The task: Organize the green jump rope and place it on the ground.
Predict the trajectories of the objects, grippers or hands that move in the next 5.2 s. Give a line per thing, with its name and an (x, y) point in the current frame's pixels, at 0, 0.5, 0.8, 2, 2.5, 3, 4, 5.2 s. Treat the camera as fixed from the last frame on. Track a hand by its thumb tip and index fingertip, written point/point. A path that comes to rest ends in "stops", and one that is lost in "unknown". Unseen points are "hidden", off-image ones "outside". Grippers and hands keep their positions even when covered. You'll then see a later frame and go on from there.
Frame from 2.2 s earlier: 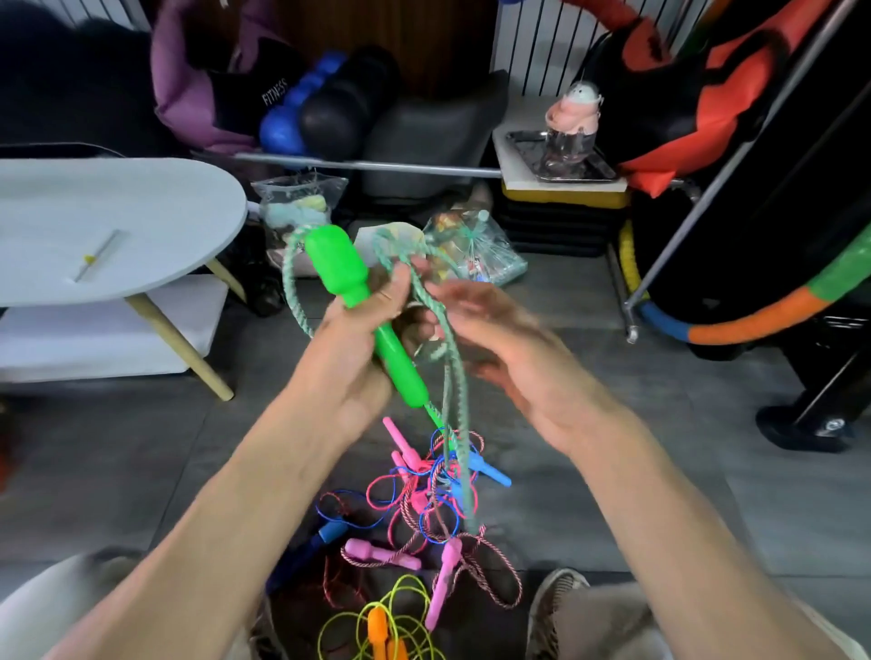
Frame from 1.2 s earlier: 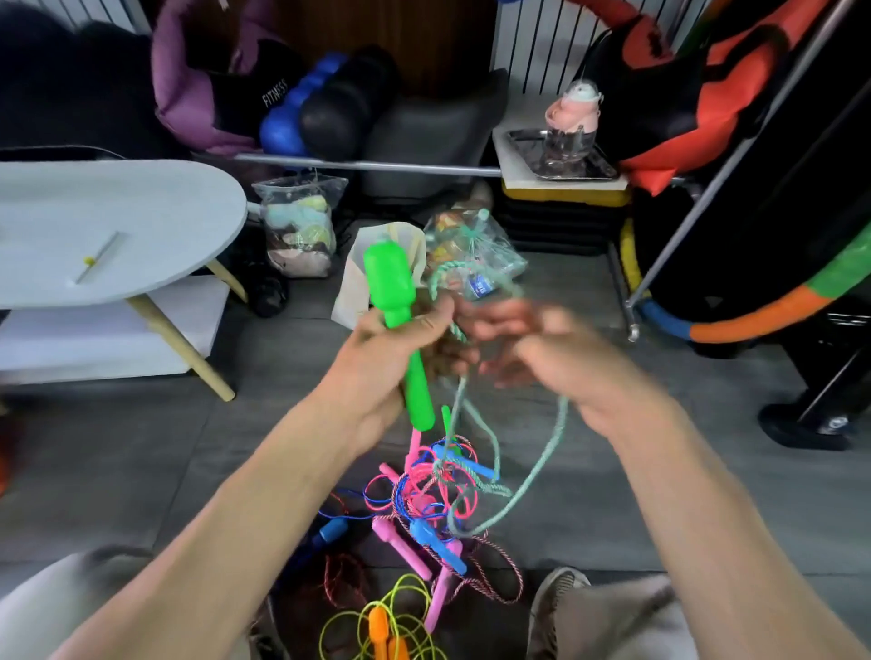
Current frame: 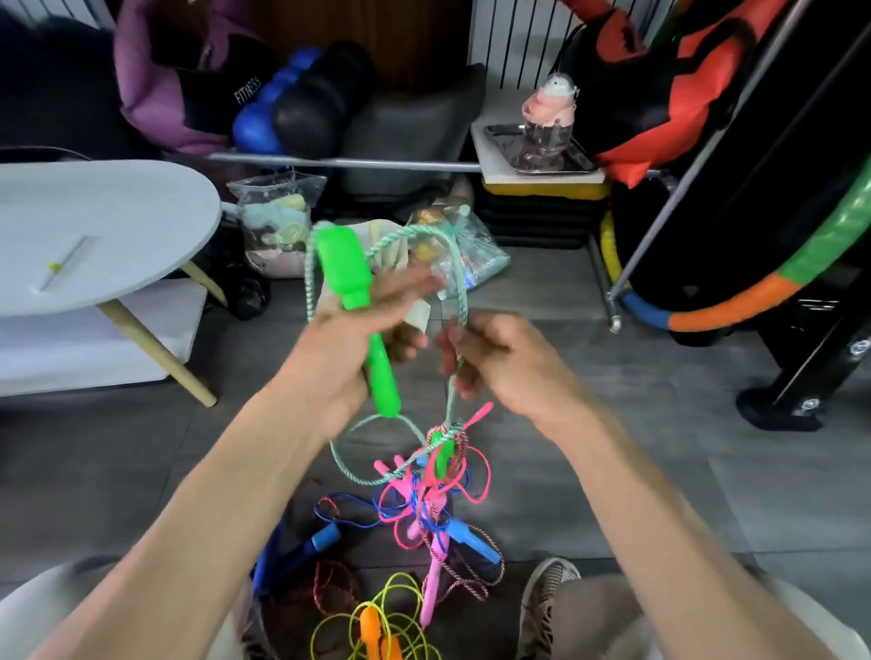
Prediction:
green jump rope: (374, 320) (386, 340) (350, 313) (428, 357) (417, 369) (419, 377) (272, 256) (188, 267)
pink jump rope with striped cord: (435, 538) (446, 488) (441, 469) (452, 473) (461, 464) (448, 504) (434, 518) (434, 518)
pink jump rope with plain cord: (438, 476) (427, 486) (431, 469) (414, 501) stops
left hand: (417, 299)/(433, 281) (419, 286)/(440, 292) (358, 257)/(372, 256) (469, 352)/(477, 348) (458, 336)/(465, 313) (447, 358)/(469, 323) (335, 247)/(323, 238) (145, 202)/(175, 210)
right hand: (452, 331)/(438, 350) (442, 396)/(427, 371) (449, 389)/(472, 388) (461, 336)/(453, 318) (466, 347)/(462, 346) (425, 381)/(439, 371) (442, 374)/(460, 405) (475, 445)/(473, 436)

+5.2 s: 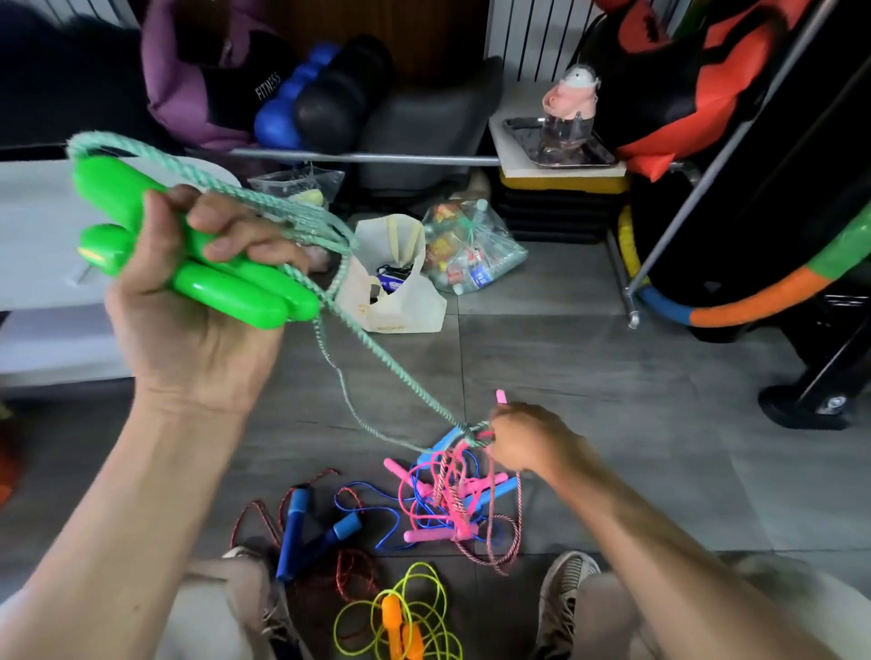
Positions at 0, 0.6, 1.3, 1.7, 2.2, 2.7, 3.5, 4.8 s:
green jump rope: (231, 259) (328, 324) (393, 345) (363, 350) (312, 361) (321, 326) (389, 357) (305, 328)
pink jump rope with striped cord: (470, 510) (470, 510) (470, 510) (460, 454) (533, 326) (560, 339) (445, 464) (437, 515)
pink jump rope with plain cord: (442, 493) (442, 493) (442, 493) (442, 493) (423, 457) (368, 433) (395, 463) (395, 463)
blue jump rope with light blue handles: (442, 493) (442, 493) (442, 493) (442, 493) (420, 475) (377, 444) (391, 463) (391, 463)
left hand: (199, 195)/(229, 202) (369, 323)/(375, 311) (446, 357)/(444, 344) (413, 343)/(399, 329) (340, 347)/(328, 337) (364, 310)/(369, 285) (414, 403)/(443, 378) (356, 394)/(374, 338)
right hand: (500, 436)/(497, 428) (494, 310)/(500, 337) (437, 395)/(428, 343) (455, 343)/(444, 346) (659, 237)/(658, 240) (607, 259)/(606, 267) (436, 376)/(436, 389) (435, 429)/(390, 410)

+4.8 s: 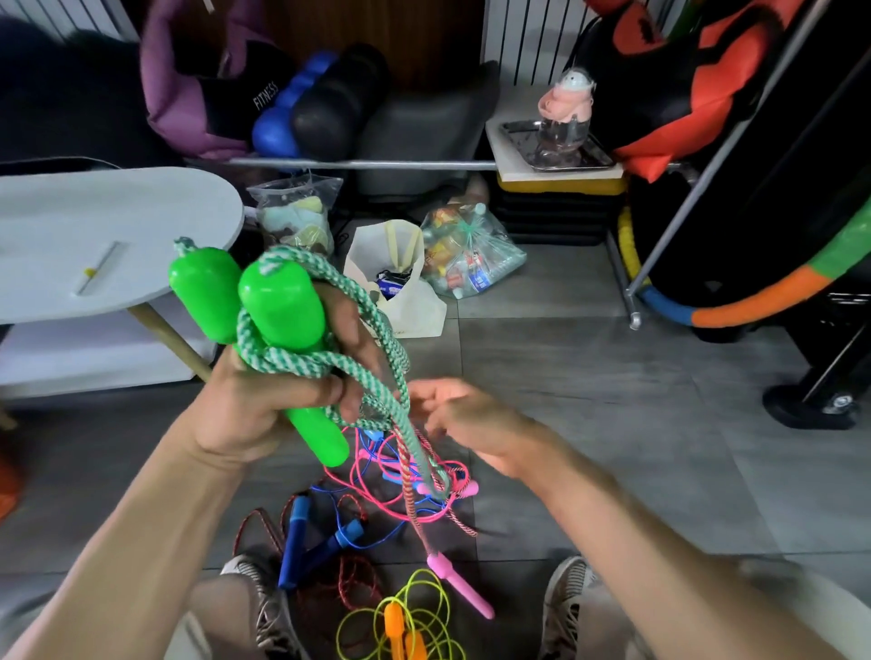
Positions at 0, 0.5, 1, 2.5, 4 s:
green jump rope: (293, 340) (217, 321) (151, 304) (322, 319) (393, 390)
pink jump rope with striped cord: (433, 524) (455, 390) (442, 388) (514, 371) (520, 396)
right hand: (432, 436)/(386, 418) (540, 306)/(542, 313) (538, 340)/(558, 360) (528, 365)/(530, 378) (571, 349)/(565, 354)

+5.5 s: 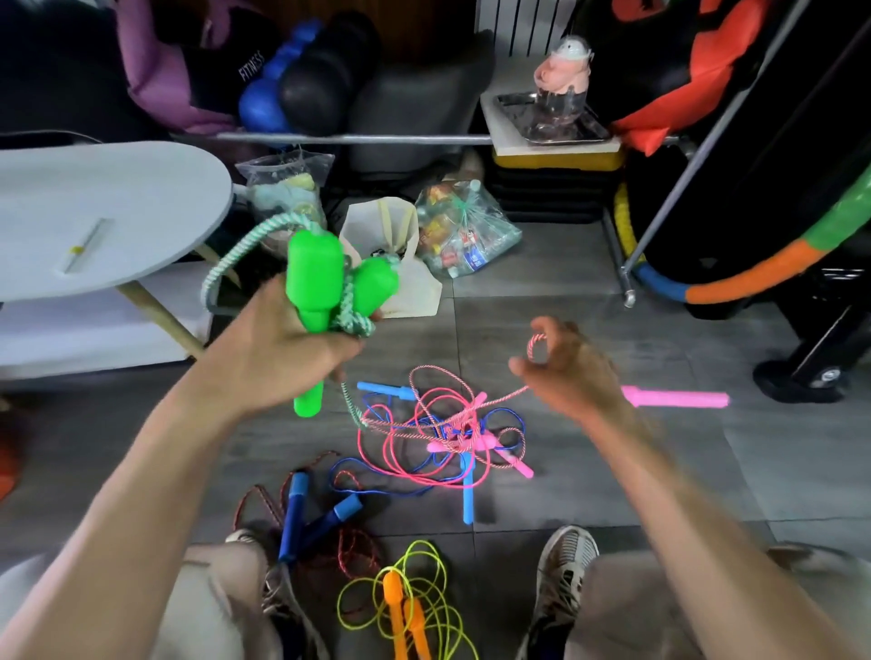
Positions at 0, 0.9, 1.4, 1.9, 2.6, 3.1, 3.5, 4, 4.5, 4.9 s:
green jump rope: (327, 299) (82, 276) (144, 285) (373, 327) (351, 325) (234, 251) (425, 364) (326, 314) (362, 340) (358, 344)
pink jump rope with striped cord: (558, 388) (497, 435) (497, 435) (497, 435) (502, 434) (497, 390) (490, 364) (529, 350) (487, 333) (541, 355)
left hand: (364, 346)/(367, 332) (125, 253)/(126, 231) (213, 264)/(206, 245) (427, 361)/(426, 339) (393, 301)/(379, 299) (275, 265)/(266, 262) (479, 404)/(481, 384) (397, 323)/(380, 303) (391, 381)/(390, 369) (359, 377)/(351, 376)
right hand: (505, 367)/(519, 324) (440, 323)/(445, 327) (484, 314)/(470, 347) (480, 299)/(471, 340) (383, 441)/(394, 449) (497, 300)/(499, 324) (549, 289)/(567, 324) (646, 256)/(651, 249) (602, 210)/(595, 222) (740, 229)/(747, 223)

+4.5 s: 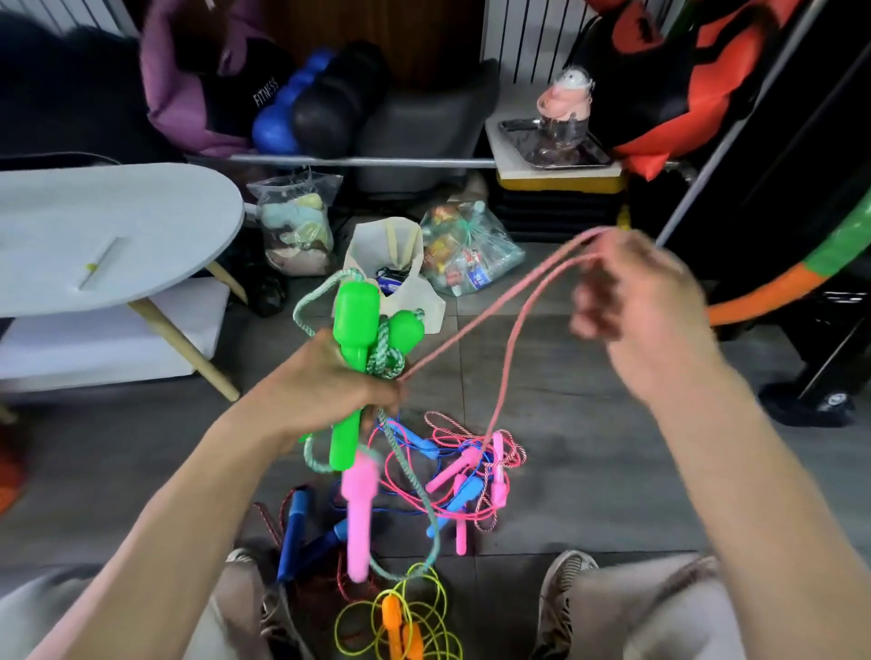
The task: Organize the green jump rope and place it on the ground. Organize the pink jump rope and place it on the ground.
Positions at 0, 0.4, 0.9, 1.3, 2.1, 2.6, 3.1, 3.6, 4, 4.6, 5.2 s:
green jump rope: (367, 361) (363, 364) (369, 371) (439, 434) (547, 624) (516, 615) stops
pink jump rope with striped cord: (490, 354) (544, 376) (592, 411) (487, 459) (487, 459) (457, 450) (452, 437) (530, 381) (496, 422) (458, 375) (537, 444)
left hand: (395, 402)/(394, 391) (363, 397)/(356, 396) (364, 404)/(346, 400) (412, 461)/(445, 415) outside/(536, 579) (432, 563)/(433, 556) (439, 488)/(436, 488) (478, 404)/(481, 406) (468, 444)/(473, 420) (480, 376)/(520, 366) (543, 512)/(541, 526)
right hand: (602, 239)/(596, 251) (738, 258)/(744, 253) (575, 305)/(570, 313) (519, 442)/(519, 405) (597, 580)/(575, 530) (471, 497)/(460, 485) (466, 488)/(445, 473) (491, 428)/(499, 385) (565, 514)/(587, 530) (498, 530)/(451, 492) (754, 253)/(781, 283)

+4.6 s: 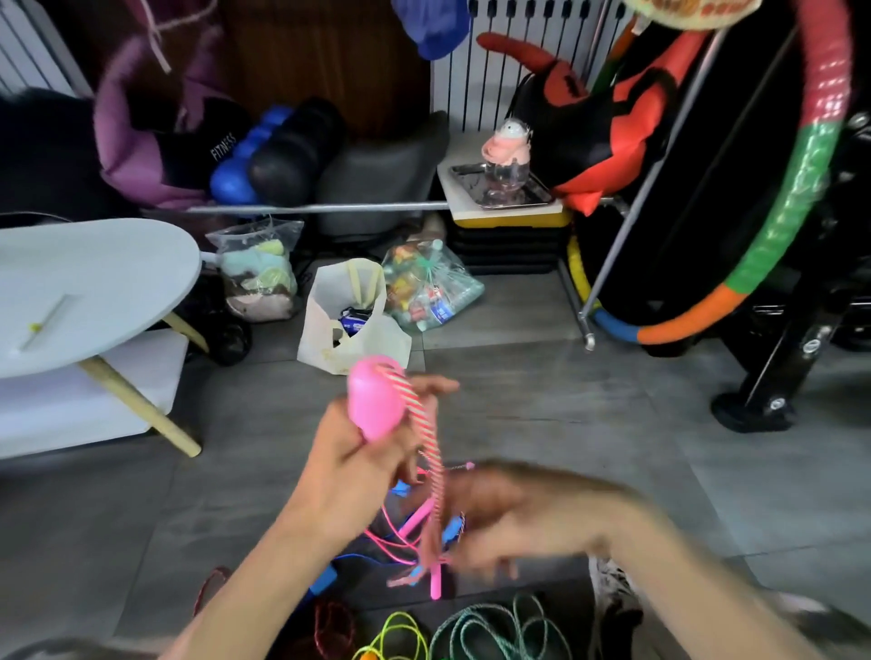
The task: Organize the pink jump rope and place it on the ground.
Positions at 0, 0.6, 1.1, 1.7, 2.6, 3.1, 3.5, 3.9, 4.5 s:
pink jump rope with striped cord: (401, 415) (484, 475) (339, 423) (439, 380) (446, 454) (437, 411) (391, 394) (390, 409) (421, 403)
pink jump rope with plain cord: (415, 531) (415, 531) (415, 531) (415, 531) (455, 561) (427, 522) (432, 489) (431, 520) (420, 501)
blue jump rope with light blue handles: (422, 533) (422, 533) (422, 533) (422, 533) (406, 595) (414, 531) (434, 497) (419, 500) (430, 495)
left hand: (426, 413)/(457, 402) (492, 542)/(494, 556) (333, 347)/(365, 354) (448, 422)/(456, 444) (454, 456)/(446, 478) (419, 407)/(404, 439) (404, 378)/(404, 377) (379, 373)/(392, 385) (357, 358)/(373, 348)
right hand: (453, 565)/(406, 531) (660, 284)/(681, 309) (413, 517)/(396, 530) (526, 315)/(516, 298) (462, 405)/(462, 421) (459, 410)/(465, 419) (485, 384)/(484, 386) (463, 413)/(465, 415) (515, 371)/(501, 381)

